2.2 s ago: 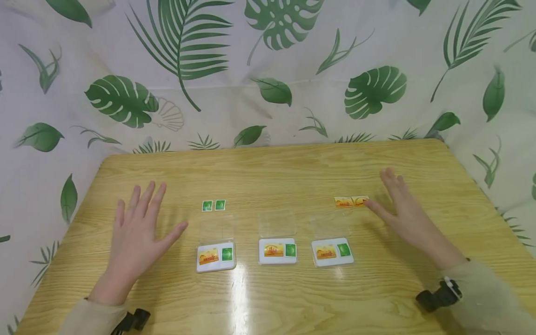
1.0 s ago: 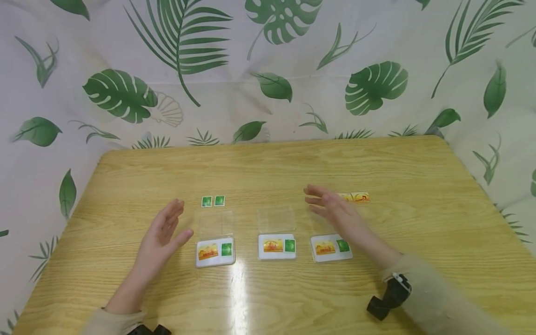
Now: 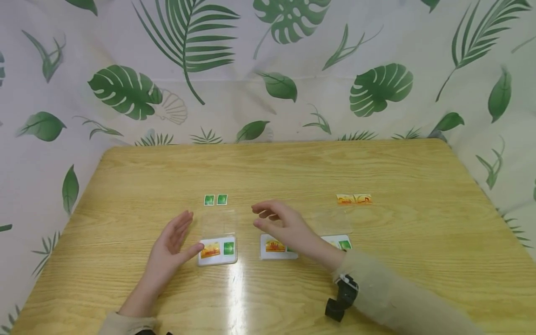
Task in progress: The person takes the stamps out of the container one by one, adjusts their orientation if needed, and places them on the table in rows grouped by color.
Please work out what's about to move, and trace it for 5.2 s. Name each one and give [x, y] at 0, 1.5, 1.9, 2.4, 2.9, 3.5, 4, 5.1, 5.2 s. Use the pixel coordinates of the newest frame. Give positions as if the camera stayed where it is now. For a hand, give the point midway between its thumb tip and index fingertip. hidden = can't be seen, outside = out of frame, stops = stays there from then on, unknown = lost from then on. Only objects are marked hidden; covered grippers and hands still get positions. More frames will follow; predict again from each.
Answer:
orange-yellow stamp: [210, 250] [210, 250] [210, 250] [207, 250] [207, 249] [207, 248] [208, 247] [235, 231] [240, 229]
left hand: [210, 223] [224, 240] stops
right hand: [264, 211] [226, 240] [224, 241] [223, 241] [223, 239] [223, 237] [224, 238] [247, 222] [252, 221]

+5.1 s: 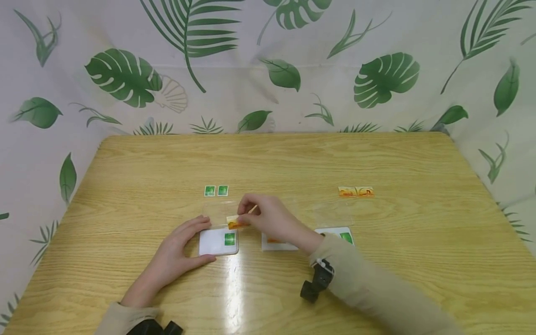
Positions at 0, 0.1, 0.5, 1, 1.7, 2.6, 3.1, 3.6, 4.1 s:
orange-yellow stamp: [236, 222] [242, 220] [269, 214] [312, 194] [330, 190] stops
right hand: [249, 214] [255, 212] [279, 205] [319, 188] [334, 184] [333, 187] [332, 189] [332, 187] [327, 180]

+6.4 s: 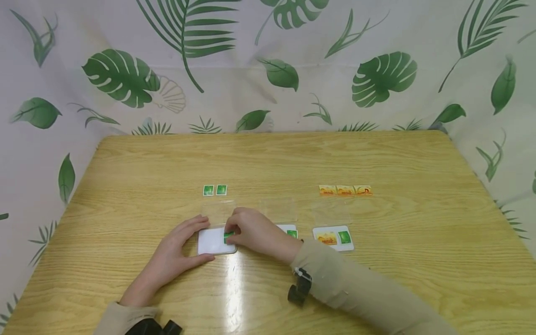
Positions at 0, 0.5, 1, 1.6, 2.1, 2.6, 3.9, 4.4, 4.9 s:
green stamp: [229, 237] [231, 229] [234, 197] [234, 189] stops
right hand: [238, 233] [241, 225] [245, 196] [244, 188] [243, 188] [243, 187] [265, 195] [285, 211] [286, 224]

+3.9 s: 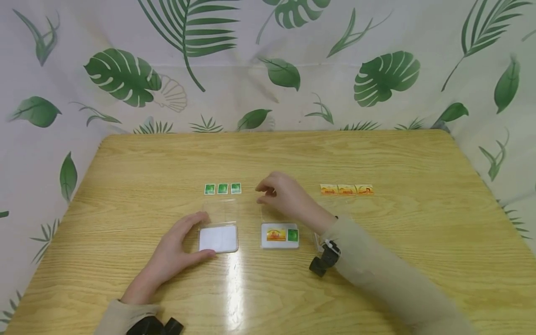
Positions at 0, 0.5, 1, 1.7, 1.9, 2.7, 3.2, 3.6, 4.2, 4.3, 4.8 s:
orange-yellow stamp: [276, 234] [276, 234] [276, 234] [275, 235] [275, 235] [279, 226] [305, 192] stops
left hand: [225, 229] [239, 216] [272, 217] [280, 226] stops
right hand: [266, 194] [286, 211] [287, 224] [284, 229] [284, 230] [288, 220] [311, 190] [315, 186] [313, 188] stops

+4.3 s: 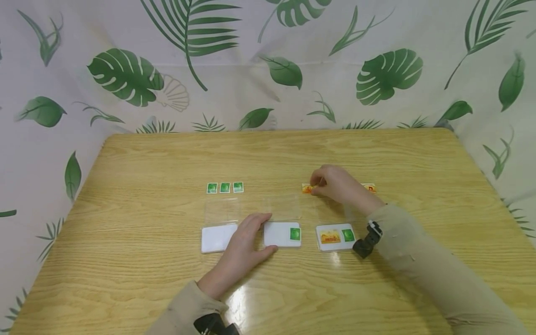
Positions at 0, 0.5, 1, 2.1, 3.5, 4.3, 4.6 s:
green stamp: [295, 234] [295, 234] [295, 234] [295, 234] [291, 224] [272, 186] [260, 185]
right hand: [316, 188] [317, 189] [318, 187] [302, 226] [299, 218] [280, 182] [269, 180]

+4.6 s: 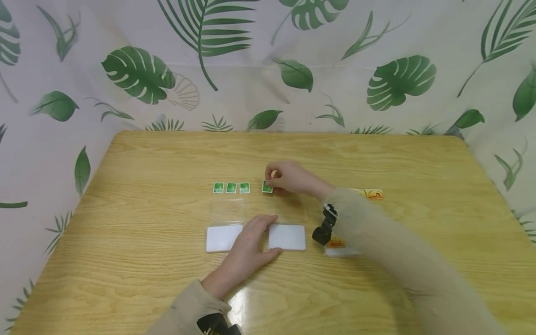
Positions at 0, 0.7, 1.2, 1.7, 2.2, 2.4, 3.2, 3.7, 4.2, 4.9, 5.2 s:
left hand: [287, 228] [287, 228] [287, 228] [287, 228] [287, 228] [287, 228] [287, 228] [287, 228] [290, 225] [320, 226] [334, 230]
right hand: [276, 182] [266, 184] [266, 184] [266, 185] [266, 184] [268, 183] [290, 188] [309, 194] [330, 202] [343, 225] [344, 230]

